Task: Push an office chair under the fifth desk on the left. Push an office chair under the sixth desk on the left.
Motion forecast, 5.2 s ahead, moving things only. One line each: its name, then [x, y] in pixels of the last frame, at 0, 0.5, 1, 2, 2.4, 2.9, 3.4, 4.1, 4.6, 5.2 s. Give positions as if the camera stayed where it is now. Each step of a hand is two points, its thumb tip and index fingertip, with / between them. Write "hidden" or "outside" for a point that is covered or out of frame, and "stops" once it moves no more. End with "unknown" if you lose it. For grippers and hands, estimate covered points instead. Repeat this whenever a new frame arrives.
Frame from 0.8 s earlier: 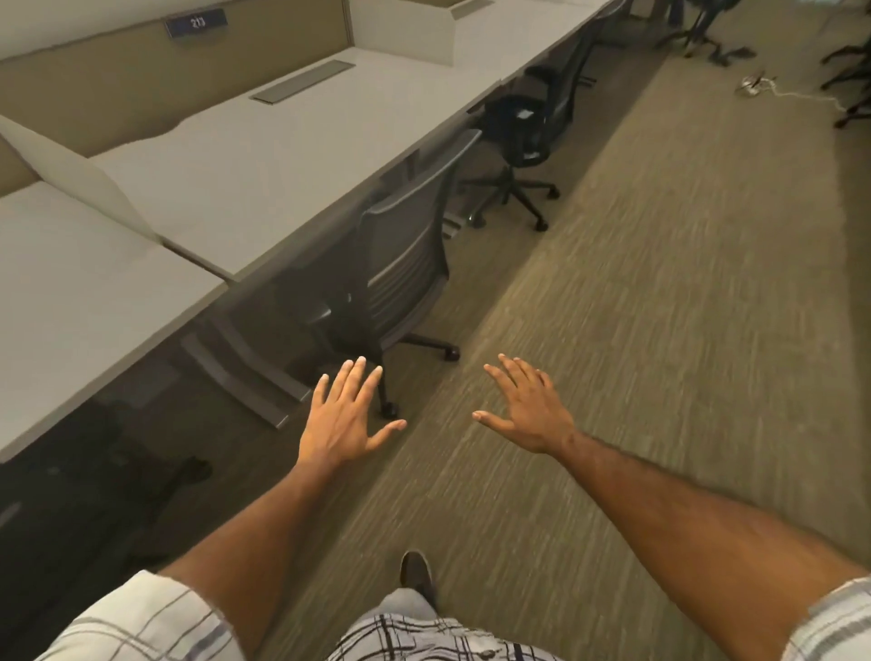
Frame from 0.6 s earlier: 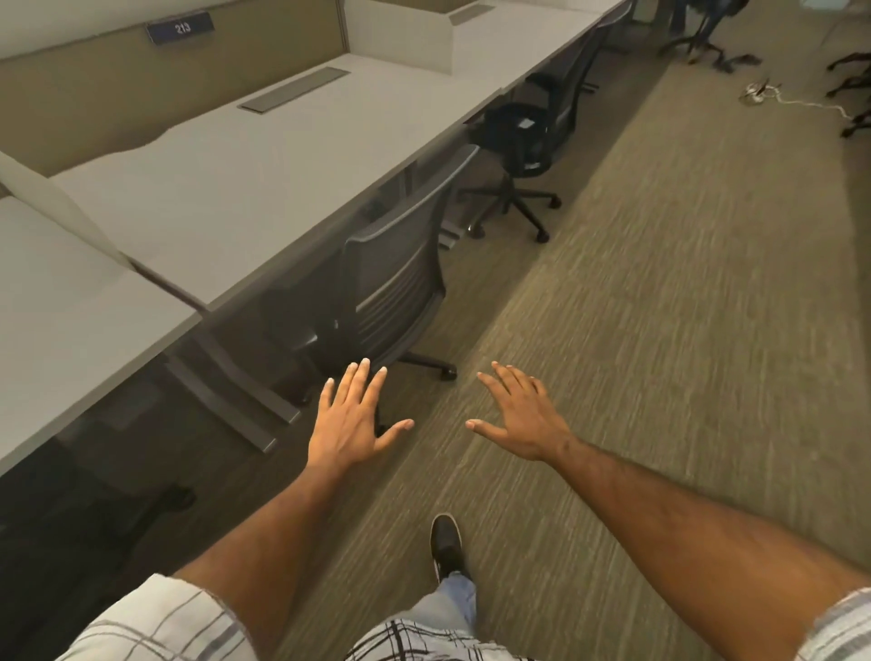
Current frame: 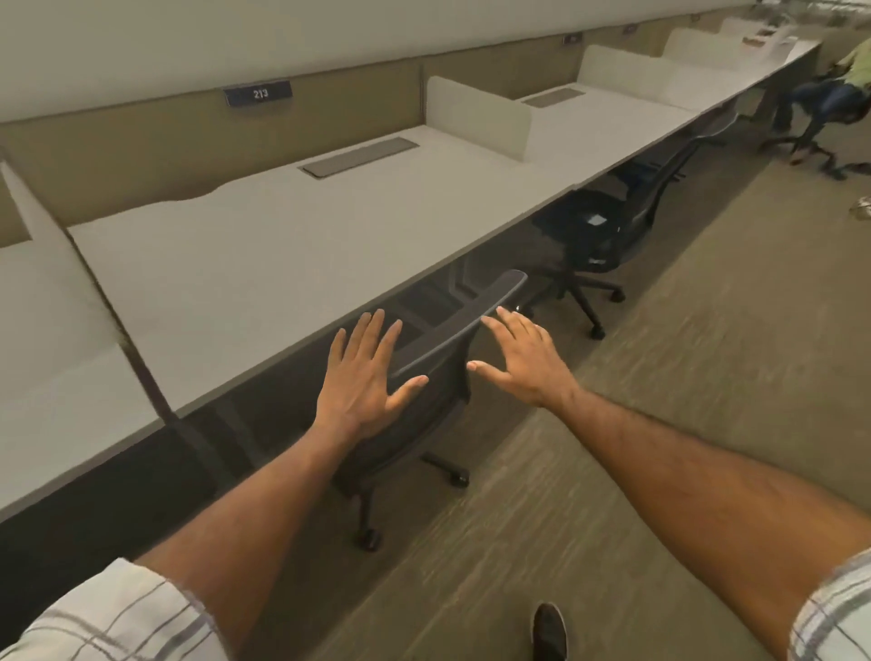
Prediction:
black mesh-back office chair: [415, 402] [407, 404] [415, 390] [437, 333] [449, 304] [459, 291] [465, 282] [465, 282] [465, 282] hidden
left hand: [423, 371]/[394, 321] [438, 353]/[394, 359] [444, 323]/[403, 336] [452, 274]/[419, 289] [459, 248]/[426, 261] [464, 242]/[435, 255] [491, 250]/[465, 238] [659, 280]/[629, 266] [747, 255]/[707, 252] [740, 202]/[720, 190]
right hand: [471, 361]/[488, 318] [465, 303]/[477, 309] [479, 278]/[498, 286] [483, 236]/[492, 251] [487, 216]/[497, 228] [491, 212]/[496, 224] [522, 226]/[512, 207] [693, 296]/[692, 280] [782, 287]/[779, 276] [764, 215]/[762, 205]

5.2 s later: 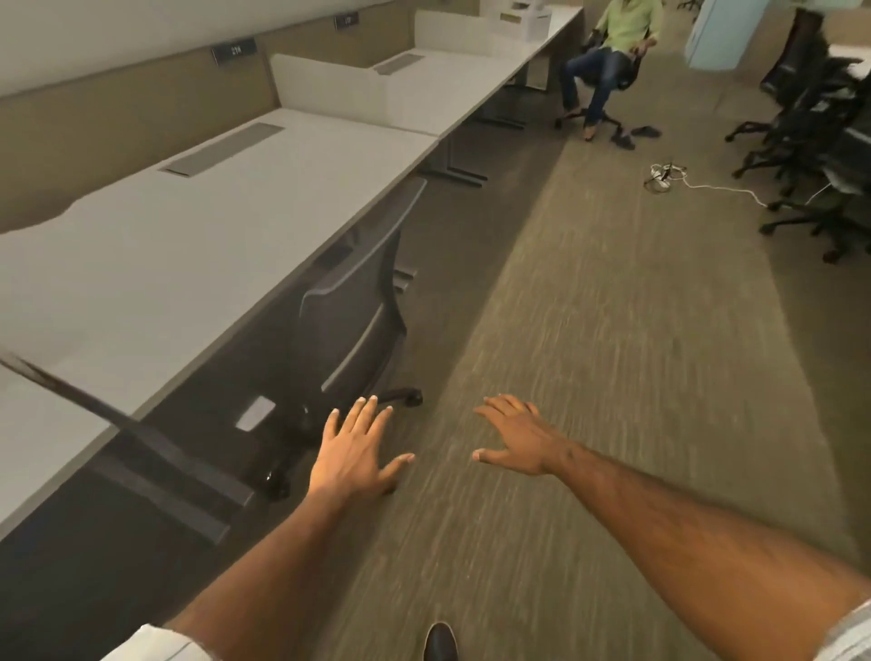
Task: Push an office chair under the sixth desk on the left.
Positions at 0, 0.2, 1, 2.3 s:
black mesh-back office chair: [340, 341] [340, 341] [342, 365] [351, 320]
left hand: [413, 450]/[387, 401] [405, 351]/[379, 312] [386, 241]/[343, 265] [375, 200]/[341, 228]
right hand: [472, 453]/[476, 405] [442, 349]/[445, 311] [396, 205]/[392, 210] [387, 169]/[400, 178]

